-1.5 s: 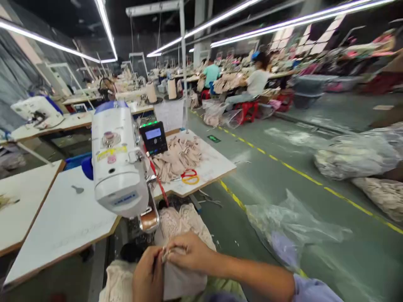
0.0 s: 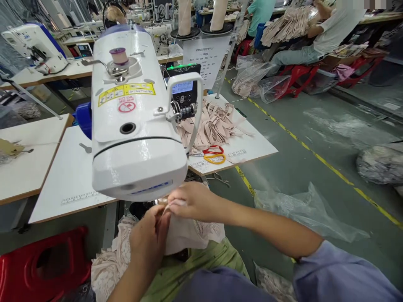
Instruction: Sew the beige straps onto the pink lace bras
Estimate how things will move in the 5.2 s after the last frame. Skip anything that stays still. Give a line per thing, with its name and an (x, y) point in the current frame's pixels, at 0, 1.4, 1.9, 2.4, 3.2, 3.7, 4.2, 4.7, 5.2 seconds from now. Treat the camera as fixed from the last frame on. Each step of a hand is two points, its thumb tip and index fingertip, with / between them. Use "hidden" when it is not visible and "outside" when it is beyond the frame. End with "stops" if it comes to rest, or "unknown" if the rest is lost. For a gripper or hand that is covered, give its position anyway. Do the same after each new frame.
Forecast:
pink lace bra: (189, 233) (187, 224) (195, 217) (193, 216) (185, 215) (147, 282) (163, 254) (173, 252) (173, 254)
beige strap: (174, 204) hidden hidden hidden (162, 206) (146, 228) (155, 235) (161, 226) (161, 228)
left hand: (165, 216)/(166, 211) (159, 215)/(169, 202) (164, 215)/(169, 210) (166, 214)/(161, 204) (161, 214)/(159, 215) (135, 249)/(140, 263) (151, 232)/(159, 232) (160, 232)/(166, 231) (179, 187)/(176, 180)
right hand: (175, 208)/(177, 213) (179, 195)/(169, 187) (175, 188)/(164, 184) (175, 188)/(164, 181) (181, 195)/(179, 193) (145, 267)/(138, 228) (159, 245)/(157, 246) (163, 232)/(159, 231) (213, 151)/(207, 147)

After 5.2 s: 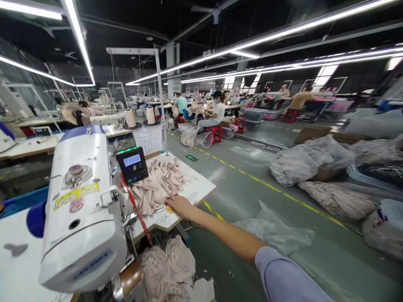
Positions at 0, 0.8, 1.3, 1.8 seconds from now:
red and yellow scissors: (170, 206) outside outside outside
left hand: (143, 257)/(141, 249) outside outside outside
right hand: (172, 204)/(168, 202) outside outside outside

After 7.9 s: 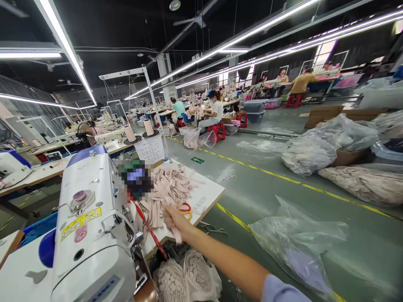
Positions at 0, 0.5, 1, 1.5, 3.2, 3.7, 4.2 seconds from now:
beige strap: (176, 231) (178, 291) (184, 299) outside hidden hidden hidden
right hand: (161, 208)/(164, 221) (169, 276)/(175, 294) (184, 296)/outside outside unknown

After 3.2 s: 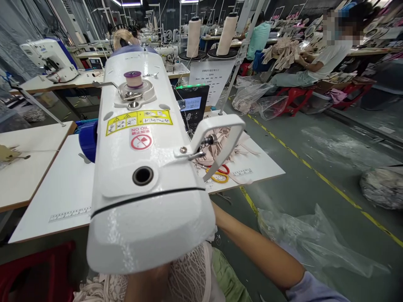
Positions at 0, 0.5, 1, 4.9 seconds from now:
pink lace bra: (189, 275) (188, 273) (188, 278) (186, 249)
left hand: (170, 235)/(172, 222) (172, 237)/(175, 223) (170, 241)/(172, 227) (158, 247)/(160, 239)

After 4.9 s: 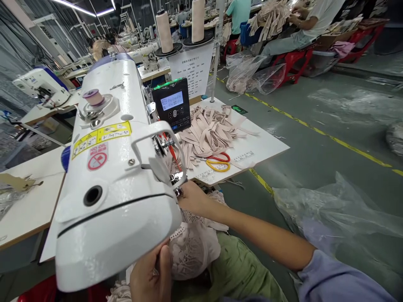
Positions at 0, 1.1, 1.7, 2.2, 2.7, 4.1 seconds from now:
pink lace bra: (192, 245) (203, 242) (207, 241) (200, 240) (192, 244) (200, 294)
left hand: (165, 247)/(167, 240) (190, 242)/(179, 224) (189, 238)/(182, 221) (184, 243)/(168, 225) (163, 239)/(158, 227) unknown
right hand: (169, 200)/(168, 197) (173, 198)/(173, 200) (177, 195)/(172, 196) (175, 193)/(173, 191) (193, 235)/(191, 216) outside

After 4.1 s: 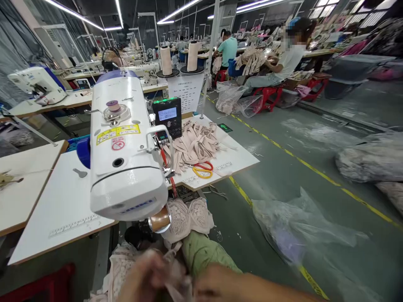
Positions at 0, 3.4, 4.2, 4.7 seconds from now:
pink lace bra: (178, 284) hidden (157, 268) (160, 267)
beige strap: (171, 254) (182, 243) (179, 255) (175, 252)
right hand: (197, 301)/outside (195, 254)/(195, 250) (182, 263)/(175, 265) (175, 259)/(175, 264)

